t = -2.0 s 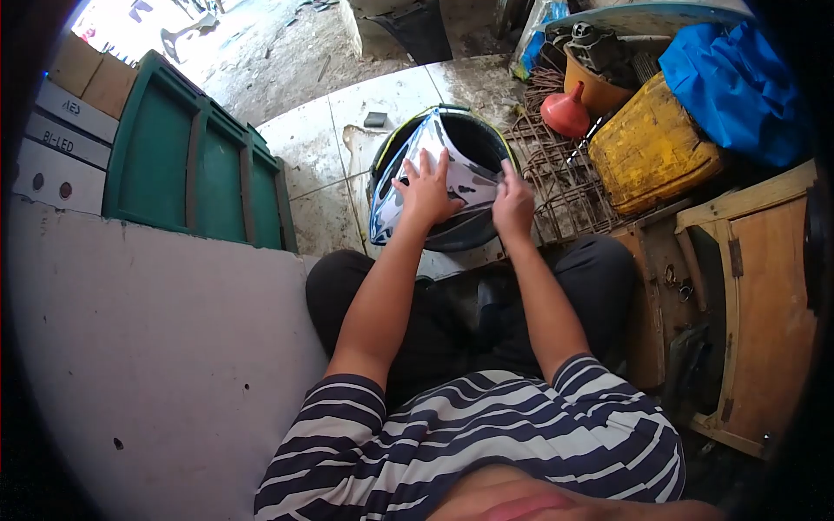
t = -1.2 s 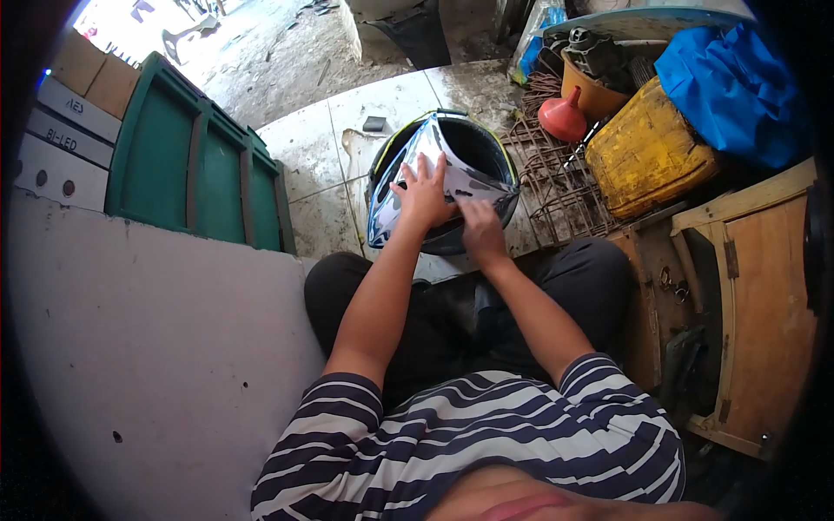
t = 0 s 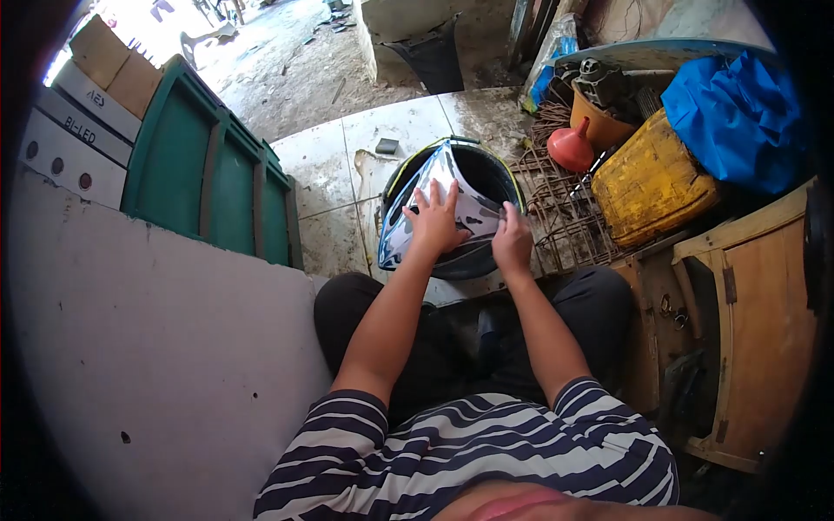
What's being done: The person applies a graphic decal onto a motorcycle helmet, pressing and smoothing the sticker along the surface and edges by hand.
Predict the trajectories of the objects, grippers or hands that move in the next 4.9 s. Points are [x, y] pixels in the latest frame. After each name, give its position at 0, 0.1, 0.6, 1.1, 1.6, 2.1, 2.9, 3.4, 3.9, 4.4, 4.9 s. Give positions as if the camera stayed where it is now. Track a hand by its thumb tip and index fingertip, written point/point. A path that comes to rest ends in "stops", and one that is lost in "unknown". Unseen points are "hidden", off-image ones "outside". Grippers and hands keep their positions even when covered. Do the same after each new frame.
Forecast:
right hand: [503, 221]/[503, 203] [489, 231]/[486, 213] [511, 216]/[510, 201] [499, 224]/[500, 206] [495, 224]/[491, 209] [510, 221]/[510, 203] [500, 223]/[500, 207] [502, 222]/[499, 205] [510, 217]/[509, 202] [498, 227]/[493, 210] [506, 220]/[503, 204]

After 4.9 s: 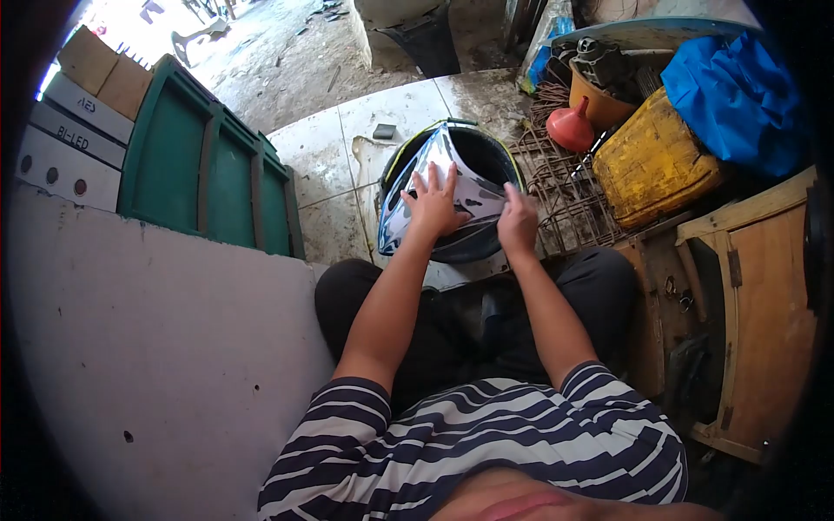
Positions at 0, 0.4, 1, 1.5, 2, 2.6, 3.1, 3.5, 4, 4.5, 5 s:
right hand: [506, 202]/[503, 185] [502, 208]/[497, 193] [493, 210]/[485, 194] [517, 199]/[518, 181] [502, 207]/[499, 191] [503, 212]/[498, 195] [508, 207]/[505, 192] [504, 209]/[500, 193] [521, 204]/[524, 184] [516, 203]/[518, 186] [509, 204]/[506, 196]

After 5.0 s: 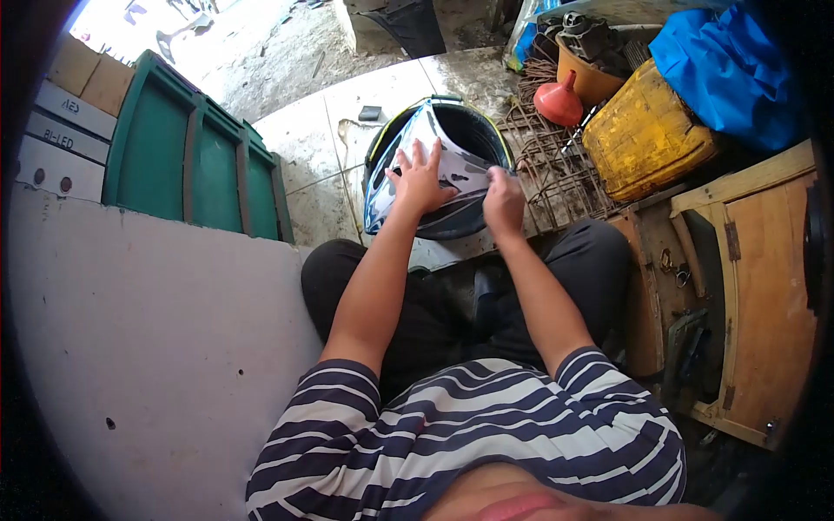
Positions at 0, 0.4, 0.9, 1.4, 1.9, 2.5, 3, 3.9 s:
right hand: [496, 178]/[492, 170] [495, 182]/[491, 166] [490, 184]/[488, 163] [504, 174]/[505, 153] [494, 182]/[493, 158] [491, 181]/[490, 159] [495, 179]/[493, 158] [503, 181]/[503, 160]

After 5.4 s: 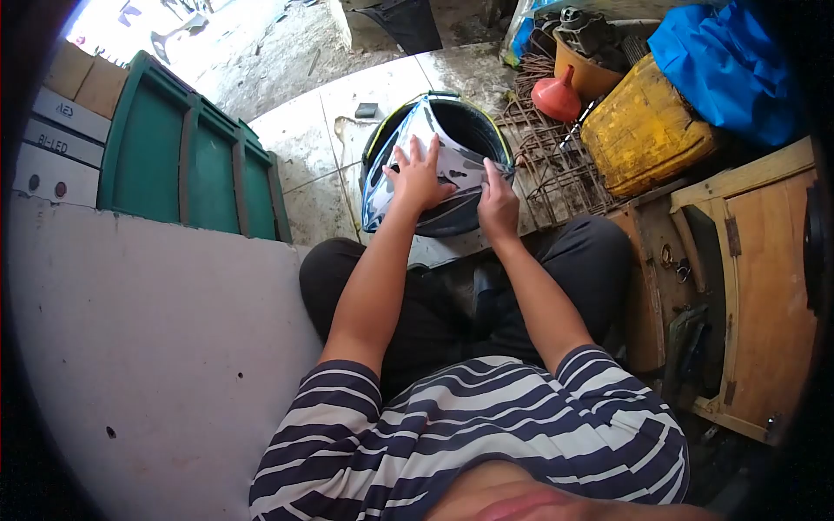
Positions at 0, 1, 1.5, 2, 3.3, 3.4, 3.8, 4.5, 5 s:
right hand: [488, 182]/[489, 158] [500, 168]/[501, 154] [492, 177]/[491, 161] [505, 168]/[511, 151] [488, 177]/[485, 163] [497, 172]/[495, 156] [497, 177]/[496, 152] [496, 178]/[496, 162] [501, 174]/[503, 155]

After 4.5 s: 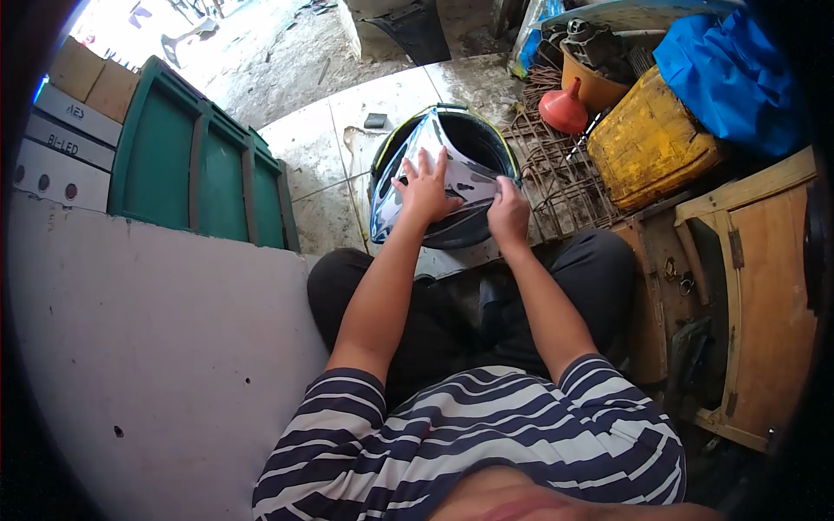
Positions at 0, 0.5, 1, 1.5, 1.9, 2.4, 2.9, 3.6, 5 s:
right hand: [503, 192]/[503, 175] [508, 187]/[510, 168] [517, 183]/[525, 159] [499, 192]/[506, 168] [513, 181]/[522, 159] [499, 193]/[508, 167] [509, 183]/[521, 154] [502, 187]/[511, 157] [506, 192]/[506, 167]

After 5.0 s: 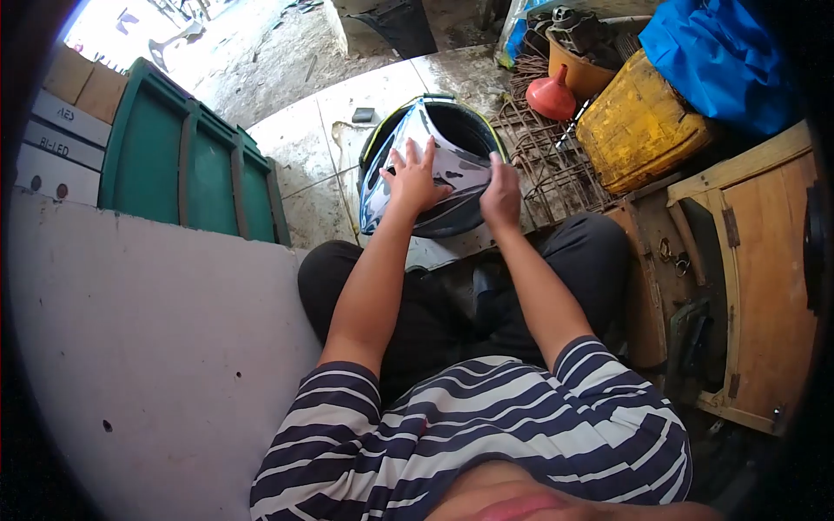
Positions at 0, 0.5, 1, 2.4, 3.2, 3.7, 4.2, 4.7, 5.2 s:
right hand: [495, 178]/[494, 153] [475, 186]/[470, 165] [495, 171]/[493, 149] [506, 171]/[507, 155] [489, 177]/[486, 159] [495, 172]/[494, 155] [507, 169]/[507, 154] [493, 173]/[492, 163] [494, 175]/[490, 167]

